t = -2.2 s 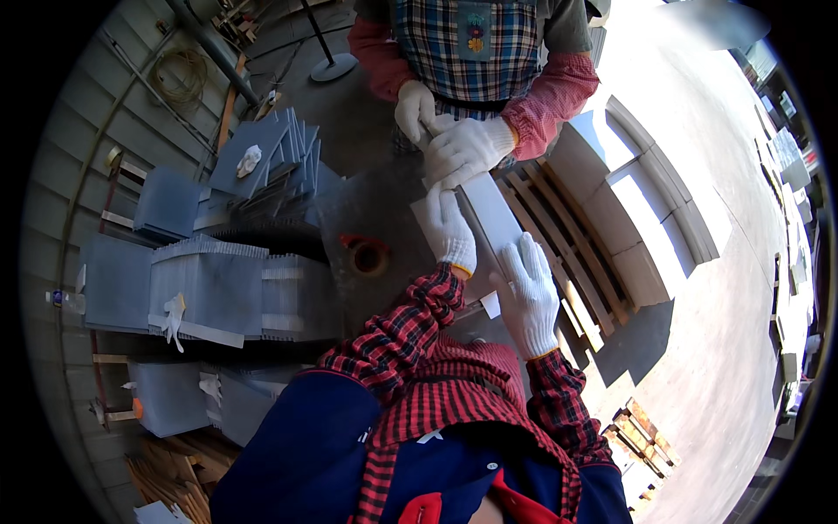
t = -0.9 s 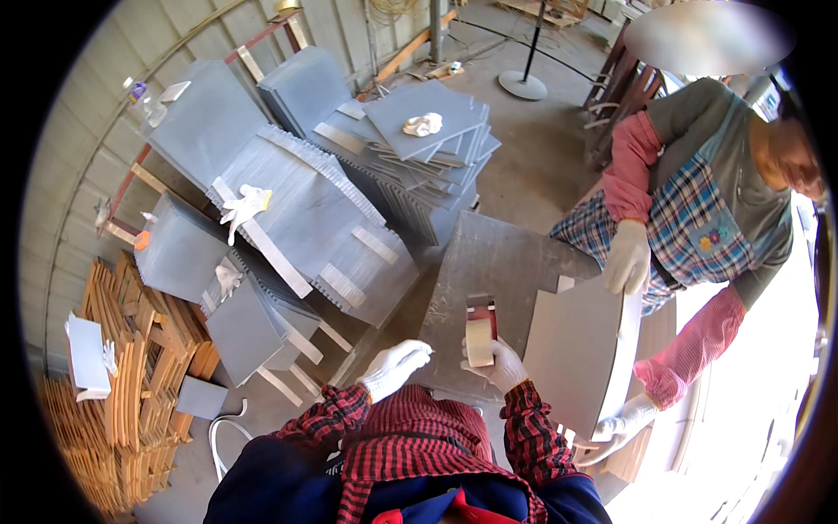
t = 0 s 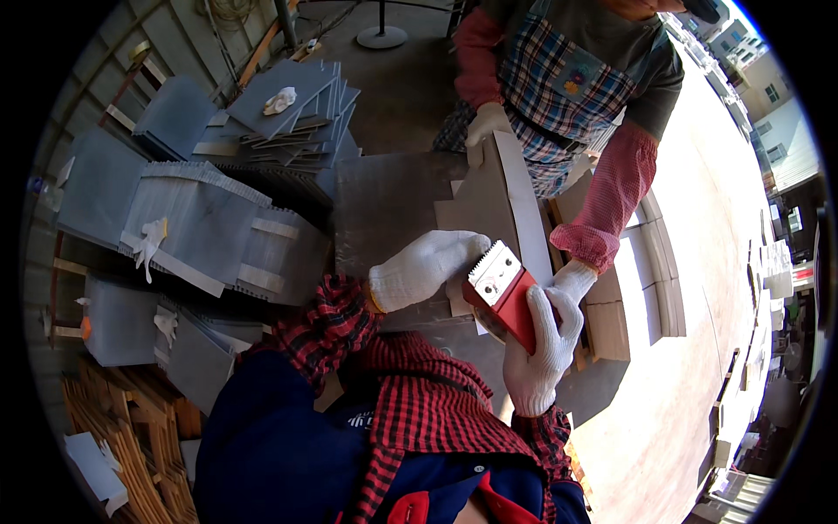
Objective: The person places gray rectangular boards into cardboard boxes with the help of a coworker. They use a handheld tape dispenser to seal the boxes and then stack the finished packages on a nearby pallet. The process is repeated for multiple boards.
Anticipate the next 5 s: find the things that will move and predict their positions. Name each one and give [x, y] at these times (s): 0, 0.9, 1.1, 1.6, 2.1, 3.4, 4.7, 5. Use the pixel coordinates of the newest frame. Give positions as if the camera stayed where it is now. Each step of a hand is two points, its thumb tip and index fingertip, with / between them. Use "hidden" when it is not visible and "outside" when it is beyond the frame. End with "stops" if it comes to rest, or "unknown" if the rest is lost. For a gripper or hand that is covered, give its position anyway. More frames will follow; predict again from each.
white cardboard box of gray boards: [498, 210] [498, 210] [498, 210] [498, 210] [498, 210] [504, 263] [505, 241] [488, 241]
red handheld tape dispenser: [504, 299] [523, 221] [522, 222] [519, 224] [541, 357] [530, 334] hidden [383, 292]
left hand: [482, 236]/[488, 268] [492, 135]/[484, 136] [493, 147]/[482, 151] [463, 162]/[480, 124] [457, 207]/[485, 177] [527, 302]/[546, 285] [520, 305]/[531, 290] [505, 307]/[500, 284]
right hand: [516, 325]/[530, 293] [520, 254]/[534, 218] [516, 259]/[534, 222] [516, 262]/[529, 218] [536, 387]/[554, 351] [522, 356]/[528, 338] [408, 314]/[415, 294] [384, 298]/[400, 273]

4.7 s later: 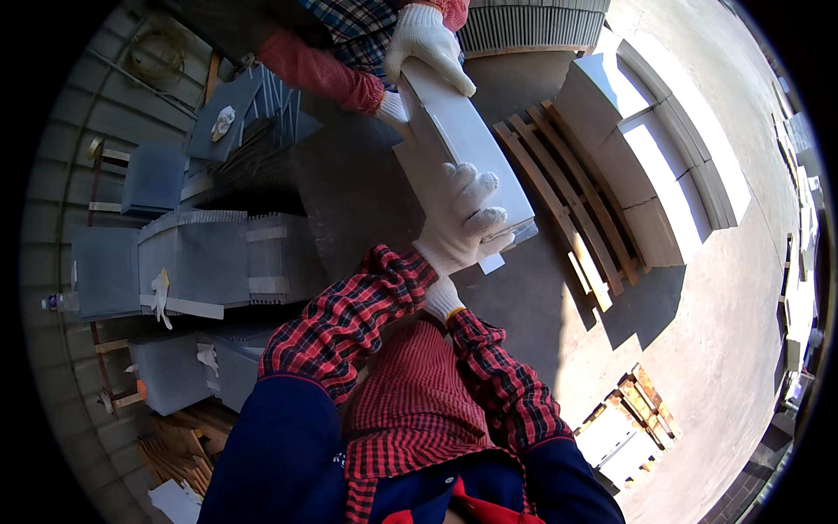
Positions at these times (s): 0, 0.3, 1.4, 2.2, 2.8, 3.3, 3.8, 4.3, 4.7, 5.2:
white cardboard box of gray boards: [465, 164] [459, 175] [507, 171] [392, 188] [403, 164] [428, 163] [446, 154] [437, 136] [468, 156] [423, 137]
left hand: [508, 233]/[503, 213] [498, 240]/[484, 215] [464, 242]/[472, 240] [426, 243]/[376, 288] [544, 218]/[534, 196] [505, 264]/[491, 253] [503, 259]/[504, 256] [342, 175]/[342, 162] [329, 104]/[348, 91] [334, 168]/[348, 158]
right hand: [408, 277]/[412, 252] [378, 268]/[387, 237] [559, 163]/[567, 123] [498, 187]/[485, 195] [507, 216]/[498, 227] [396, 80]/[371, 63] [347, 141]/[336, 105] [523, 121]/[522, 81] [570, 224]/[572, 187] [518, 165]/[507, 157]

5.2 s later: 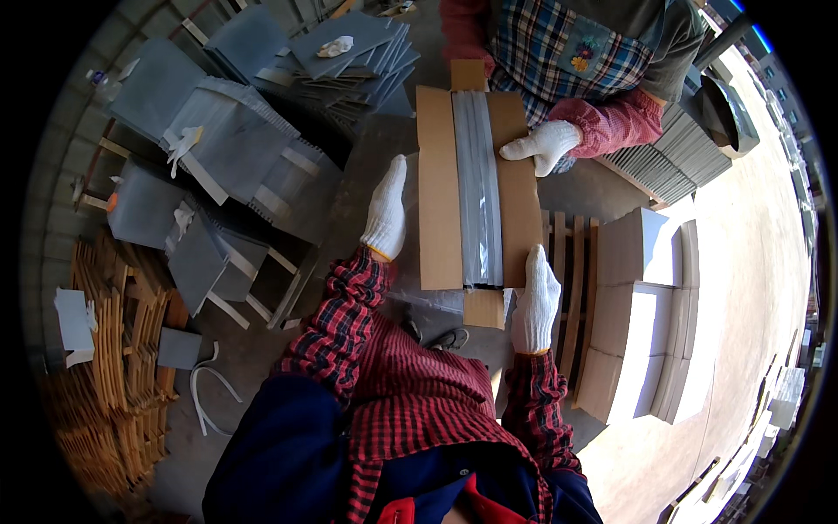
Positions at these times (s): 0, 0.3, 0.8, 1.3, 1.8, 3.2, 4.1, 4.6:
white cardboard box of gray boards: [479, 190] [482, 201] [482, 203] [486, 212] [481, 191] [496, 204] [485, 215] [482, 213]
left hand: [396, 161]/[413, 158] [374, 140]/[388, 135] [428, 144]/[438, 142] [440, 154]/[454, 154] [446, 182]/[444, 167] [467, 145]/[452, 125] [485, 195]/[524, 196] [486, 195]/[524, 199]
right hand: [531, 266]/[528, 253] [498, 316]/[506, 292] [447, 315]/[474, 295] [458, 335]/[501, 313] [493, 263]/[521, 259] [477, 268]/[513, 227] [492, 269]/[506, 232] [493, 268]/[503, 231]

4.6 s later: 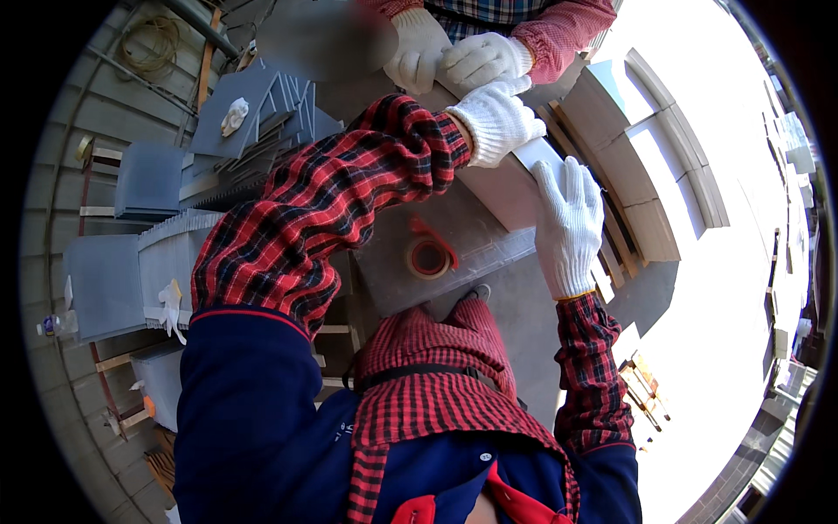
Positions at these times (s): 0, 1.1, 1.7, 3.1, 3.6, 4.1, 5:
white cardboard box of gray boards: [508, 164] [499, 170] [501, 156] [473, 133] stops
red handheld tape dispenser: [431, 253] [503, 300] [592, 342] [551, 259] [532, 288] [534, 157] [494, 137]
left hand: [495, 146]/[531, 128] [489, 171]/[533, 139] [507, 220]/[549, 182] [503, 190]/[527, 220] [385, 111]/[370, 154] [383, 30]/[374, 46] [416, 83]/[418, 89]
right hand: [551, 204]/[542, 168] [513, 308]/[508, 287] [591, 363]/[623, 337] [560, 295]/[603, 245] [550, 326]/[591, 271] [579, 191]/[579, 134] [519, 168]/[535, 124]

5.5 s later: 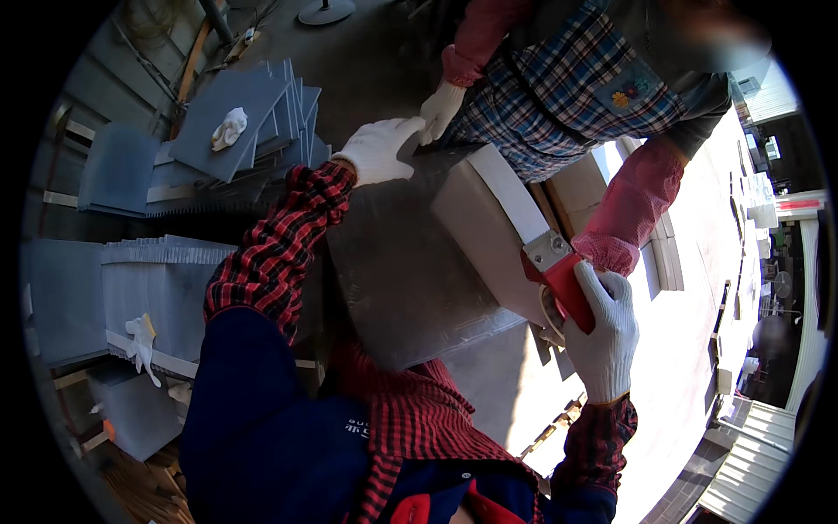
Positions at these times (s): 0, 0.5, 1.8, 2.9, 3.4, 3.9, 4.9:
white cardboard box of gray boards: [498, 229] [496, 231] [521, 268] [516, 249] [521, 241] [498, 220] [533, 223]
red handheld tape dispenser: [559, 284] [559, 281] [606, 397] hidden [432, 328] stops
left hand: [410, 169]/[419, 124] [457, 185]/[507, 168] [516, 271]/[567, 256] [541, 308]/[565, 301] [547, 303]/[565, 302] [500, 302]/[474, 271] [474, 239]/[464, 238]
right hand: [562, 301]/[585, 268] [564, 311]/[583, 270] [591, 403]/[603, 383] [436, 328]/[437, 309] [546, 320]/[543, 307] [545, 277]/[568, 227] [586, 252]/[571, 232]

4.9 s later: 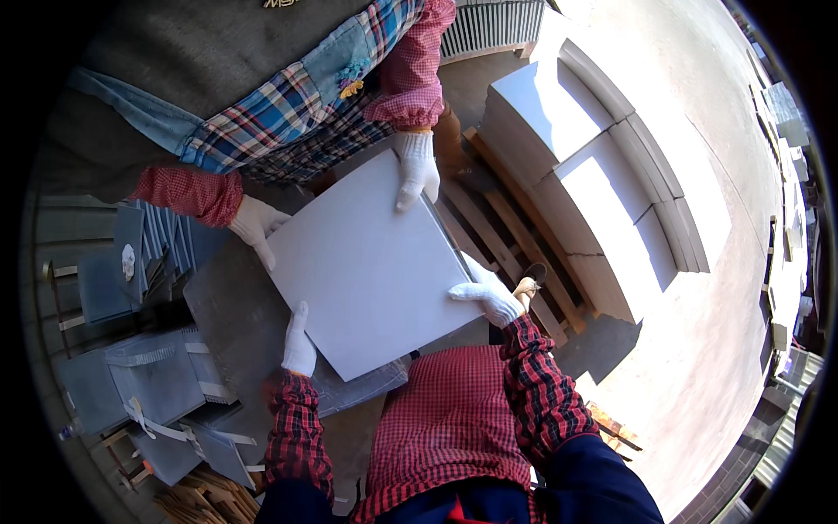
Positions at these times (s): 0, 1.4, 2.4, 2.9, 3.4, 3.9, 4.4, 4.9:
white cardboard box of gray boards: [367, 266] [578, 210] [600, 185] [600, 185] [600, 185] [600, 185] [600, 185] hidden
left hand: [300, 305]/[310, 296] [540, 220]/[539, 229] [542, 316]/[516, 307] [419, 407]/[412, 385] [397, 459]/[394, 453] [385, 469]/[386, 464] [325, 501]/[326, 495] [290, 495]/[292, 488]
right hand: [451, 294]/[449, 253] [582, 304]/[557, 294] [568, 371]/[552, 372] [527, 416]/[528, 409] [469, 359]/[465, 353] [452, 450]/[452, 442] [316, 456]/[316, 443] [273, 436]/[274, 435]

